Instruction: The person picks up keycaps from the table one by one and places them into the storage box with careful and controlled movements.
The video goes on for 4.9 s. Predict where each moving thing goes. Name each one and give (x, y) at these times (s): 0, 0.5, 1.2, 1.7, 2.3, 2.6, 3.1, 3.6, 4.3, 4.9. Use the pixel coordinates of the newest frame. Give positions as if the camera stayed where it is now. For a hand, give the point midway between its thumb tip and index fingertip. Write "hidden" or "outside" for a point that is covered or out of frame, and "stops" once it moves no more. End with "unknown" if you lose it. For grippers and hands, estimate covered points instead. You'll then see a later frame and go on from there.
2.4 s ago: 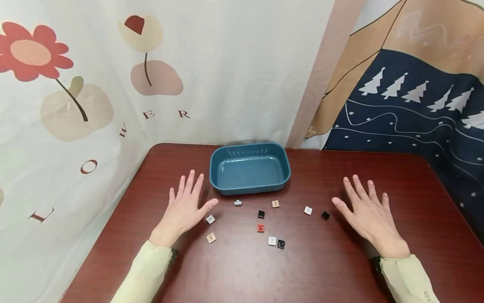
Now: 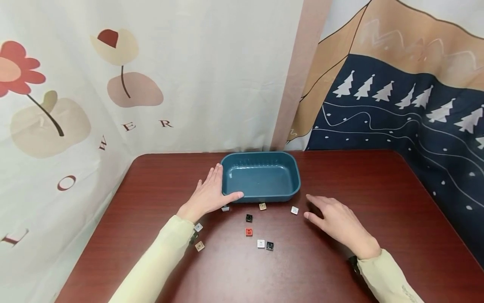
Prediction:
black keycap: (310, 215) (310, 215) (302, 188) (285, 178) (279, 178) (280, 179) stops
right hand: (301, 206) (302, 217) (293, 190) (276, 179) (268, 179) (267, 180) (274, 171) (288, 181) (288, 201) (285, 213)

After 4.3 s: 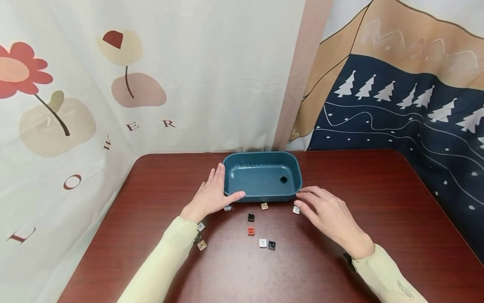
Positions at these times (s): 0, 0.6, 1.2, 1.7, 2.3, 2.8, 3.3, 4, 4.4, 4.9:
white keycap: (296, 210) (296, 210) (297, 213) (297, 216) (299, 214) (300, 212) (302, 197) (294, 186) (289, 179) (284, 181)
right hand: (290, 200) (287, 213) (285, 217) (289, 219) (291, 221) (292, 215) (293, 200) (286, 188) (280, 181) (276, 182)

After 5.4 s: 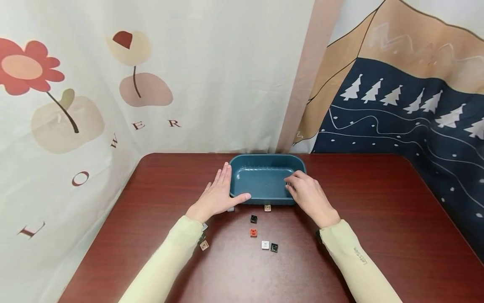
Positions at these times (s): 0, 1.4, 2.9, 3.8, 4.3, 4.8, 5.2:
black keycap: (275, 247) (275, 247) (275, 247) (275, 247) (273, 247) (275, 245) (278, 236)
right hand: (279, 185) (277, 185) (266, 225) (259, 246) (266, 250) (269, 248) (270, 239)

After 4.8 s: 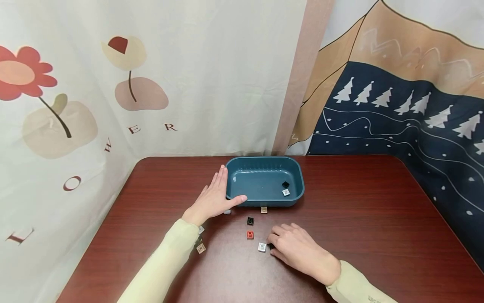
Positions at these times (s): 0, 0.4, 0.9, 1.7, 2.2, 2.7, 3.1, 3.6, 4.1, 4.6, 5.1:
black keycap: (271, 246) (274, 237) (282, 219) (283, 187) (277, 178) (274, 180) (275, 182) (274, 183) (275, 185) (275, 187) (276, 188)
right hand: (265, 249) (266, 240) (272, 222) (272, 190) (268, 180) (265, 182) (266, 185) (265, 186) (264, 184) (259, 201) (251, 227)

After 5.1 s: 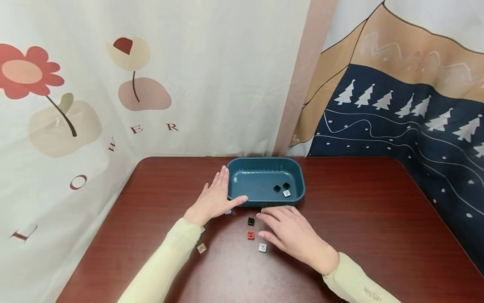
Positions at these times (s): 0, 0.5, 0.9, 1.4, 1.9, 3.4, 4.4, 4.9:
white keycap: (262, 247) (262, 247) (263, 247) (264, 246) (264, 245) (272, 183) (272, 184) (269, 188)
right hand: (252, 226) (249, 246) (250, 255) (256, 254) (259, 247) (263, 185) (264, 184) (268, 180)

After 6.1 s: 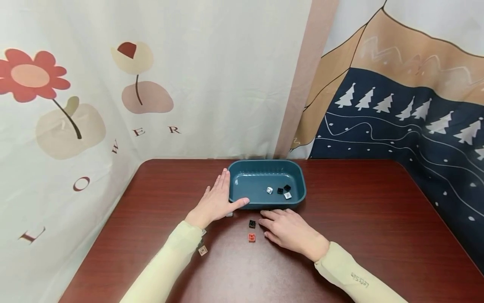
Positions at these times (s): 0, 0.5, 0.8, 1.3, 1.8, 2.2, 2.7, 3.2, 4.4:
right hand: (255, 228) (258, 234) (258, 229) (266, 229) (267, 231) (265, 226) (266, 215) (270, 198) (267, 192)

